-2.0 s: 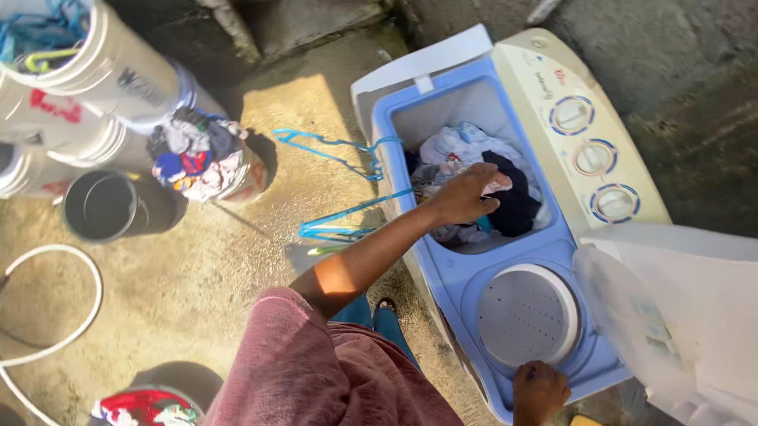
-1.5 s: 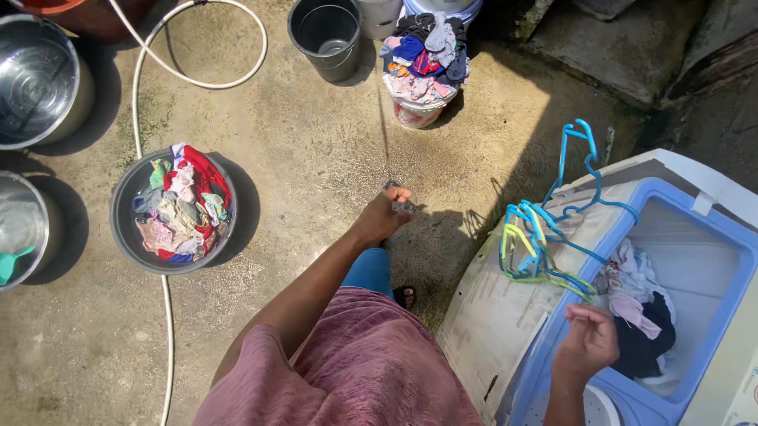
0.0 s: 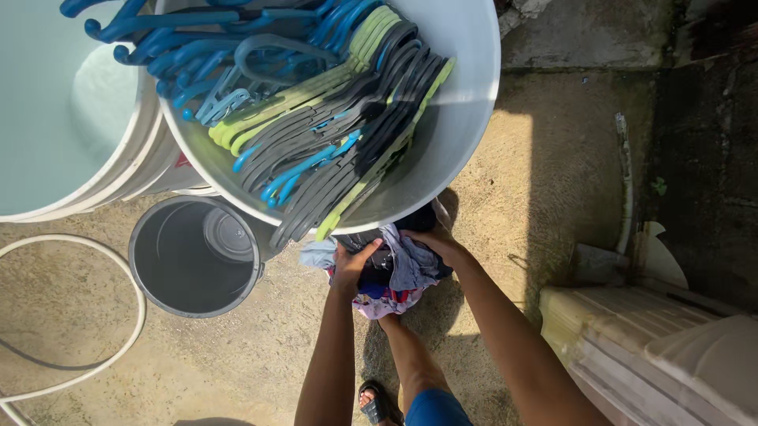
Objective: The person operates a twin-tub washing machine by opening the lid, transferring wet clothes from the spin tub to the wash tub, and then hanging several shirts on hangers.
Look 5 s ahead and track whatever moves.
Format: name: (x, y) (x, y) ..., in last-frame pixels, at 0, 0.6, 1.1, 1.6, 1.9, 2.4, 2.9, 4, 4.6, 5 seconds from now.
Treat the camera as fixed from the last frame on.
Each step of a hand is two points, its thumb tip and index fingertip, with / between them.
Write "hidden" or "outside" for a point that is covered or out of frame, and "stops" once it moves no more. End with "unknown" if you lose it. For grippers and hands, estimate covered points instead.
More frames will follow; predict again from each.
bundle of black and grey clothes: (393, 248) (391, 386) outside outside outside outside outside hidden hidden hidden
bundle of blue, brown and red clothes: (381, 293) (381, 293) (381, 293) (381, 293) (381, 293) (381, 293) (381, 293) (417, 206) (433, 257) (435, 354)
left hand: (368, 242)/(354, 228) outside/(380, 401) outside outside outside outside outside (416, 197)/(387, 179) (406, 280)/(395, 247) (399, 364)/(391, 330)
right hand: (403, 233)/(410, 220) outside/(466, 399) outside outside outside outside outside (436, 208)/(432, 211) (454, 284)/(472, 263) (450, 399)/(476, 382)

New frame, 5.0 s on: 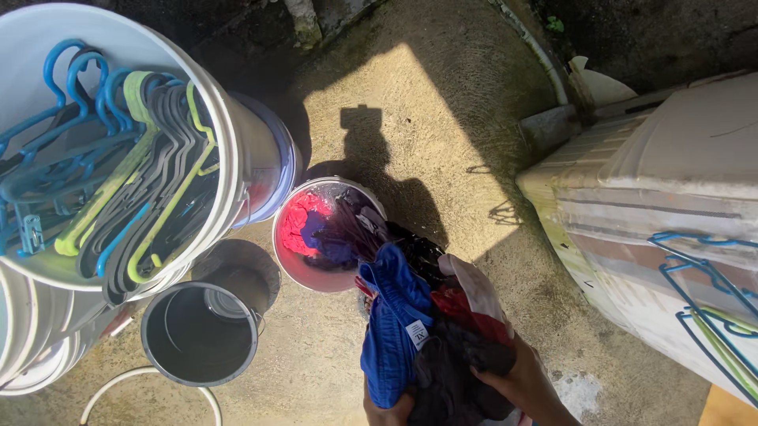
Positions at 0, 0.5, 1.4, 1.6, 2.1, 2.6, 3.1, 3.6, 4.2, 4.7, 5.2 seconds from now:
bundle of blue, brown and red clothes: (432, 337) (484, 425) outside hidden outside outside outside outside outside outside hidden
left hand: (408, 371)/(385, 342) outside/(431, 417) outside unknown
right hand: (474, 371)/(494, 335) outside unknown

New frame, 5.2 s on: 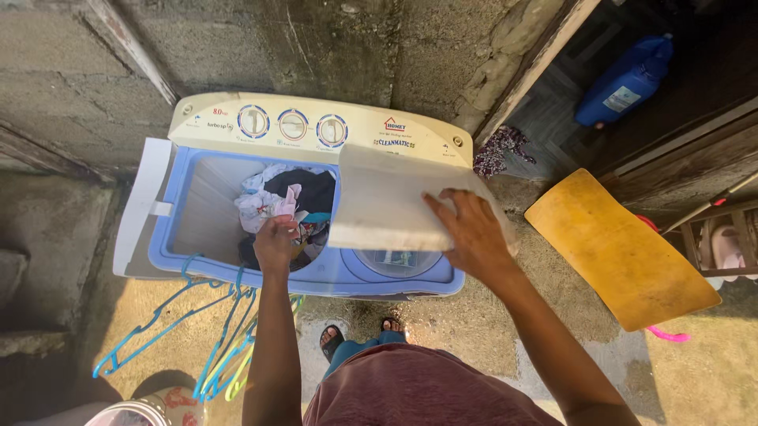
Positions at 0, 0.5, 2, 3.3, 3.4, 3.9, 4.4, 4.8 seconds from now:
white spin tub lid: (415, 201) (375, 229) (380, 233) stops
spin timer knob: (332, 130) (307, 134) (314, 146) stops
small pale pink cloth: (288, 201) (288, 201) (288, 201) (288, 201) (288, 201) (288, 201) (288, 201) (255, 207)
left hand: (284, 226)/(291, 218) (306, 133)/(326, 147) (346, 198)/(335, 175) (349, 197)/(338, 174) (348, 197)/(338, 174) (350, 208)/(330, 181) (273, 310)/(255, 298) (282, 237)/(279, 223)
right hand: (450, 245)/(428, 195) (389, 213)/(405, 189) (391, 224)/(408, 197) (394, 223)/(411, 195) (394, 222)/(411, 195) (397, 225)/(415, 197) (398, 228)/(412, 197) (343, 232)/(331, 226)

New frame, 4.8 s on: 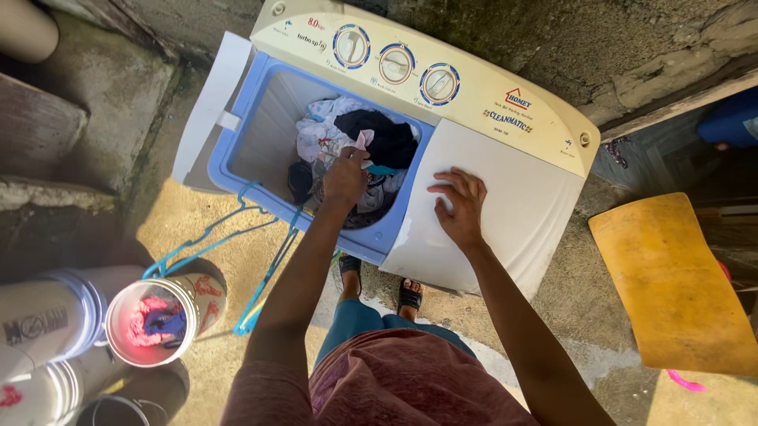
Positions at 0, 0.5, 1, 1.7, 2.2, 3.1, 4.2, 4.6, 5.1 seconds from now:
turquoise shirt: (381, 170) (381, 170) (381, 170) (343, 120) (430, 173) (481, 224) (471, 261) (430, 259) (419, 246)
blue plastic hanger: (211, 237) (211, 237) (211, 237) (211, 237) (211, 237) (211, 237) (211, 237) (198, 251) (188, 201)
black garment: (381, 136) (376, 145) (293, 136) (298, 173) stops
left hand: (364, 177)/(366, 159) (369, 137)/(366, 129) (331, 159)/(342, 129) (335, 116)/(335, 104) (377, 80)/(368, 66) (543, 234)/(557, 204) (416, 246)/(422, 227) (225, 262)/(220, 242) (201, 194)/(204, 198)
right hand: (440, 202)/(432, 192) (434, 210)/(429, 197) (434, 209)/(429, 198) (432, 202)/(428, 191) (523, 187)/(542, 164) (557, 234)/(572, 233) (492, 223)/(494, 215) (495, 221)/(485, 214) (478, 240)/(466, 200)

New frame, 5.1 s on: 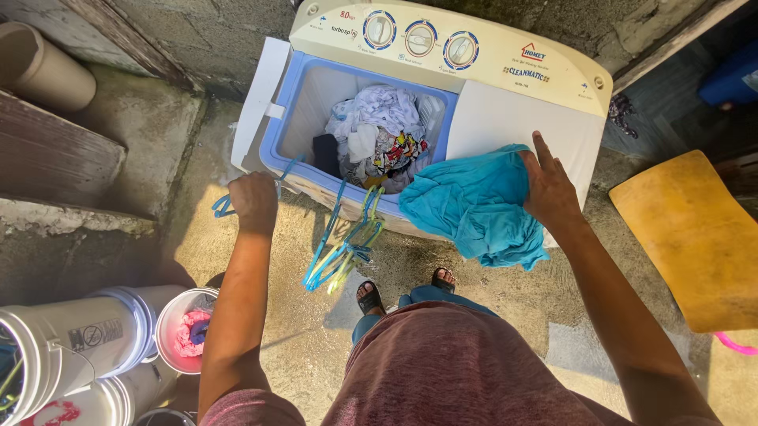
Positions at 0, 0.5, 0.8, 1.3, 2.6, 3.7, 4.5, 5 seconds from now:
turquoise shirt: (476, 205) (478, 208) (497, 208) (654, 301) (651, 305) (530, 192) stops
blue plastic hanger: (249, 193) (259, 111) (391, 135) (659, 260) (697, 278) (546, 132) stops
blue plastic hanger: (326, 243) (326, 243) (326, 243) (326, 243) (326, 243) (340, 234) (312, 177) (223, 149)
left hand: (263, 182)/(264, 187) (278, 79)/(271, 79) (356, 116)/(352, 96) (543, 254)/(574, 244) (616, 243)/(598, 228) (335, 234)/(330, 234) (337, 158)/(334, 159) (244, 128)/(254, 126)
right hand: (534, 192)/(519, 153) (513, 204)/(505, 159) (570, 216)/(574, 160) outside (671, 345)/(752, 355) (473, 219)/(466, 207) (444, 215)/(439, 204) (408, 173)/(406, 161)

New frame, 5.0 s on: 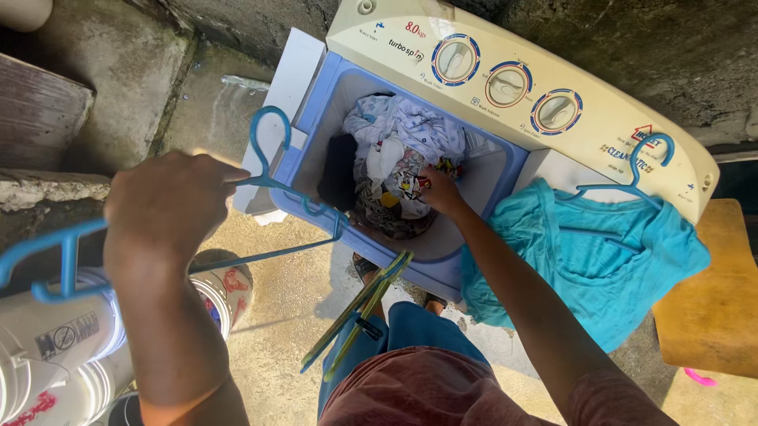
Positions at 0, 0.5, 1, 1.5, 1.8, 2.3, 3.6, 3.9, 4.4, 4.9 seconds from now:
blue plastic hanger: (201, 231) (284, 142) (289, 144) (302, 141) (302, 136) (313, 135) (324, 157) (322, 135) hidden outside
white shirt: hidden hidden hidden hidden hidden (421, 141) (430, 164) (416, 131) outside outside
pale lavender patterned garment: (405, 127) (405, 127) (412, 150) (377, 144) (384, 125) (369, 131) (359, 128) stops
left hand: (232, 185)/(246, 176) (269, 169)/(268, 146) (267, 165)/(266, 142) (267, 165)/(266, 145) (266, 163)/(264, 141) (272, 162)/(270, 142) (281, 175)/(276, 164) (306, 192)/(290, 185) (620, 206)/(628, 132) outside
right hand: (423, 192)/(421, 176) (399, 176)/(393, 158) (385, 185)/(379, 176) (414, 157)/(441, 141) (341, 167)/(328, 150) (364, 176)/(368, 162) (416, 151)/(424, 156) (406, 124)/(404, 122) outside outside

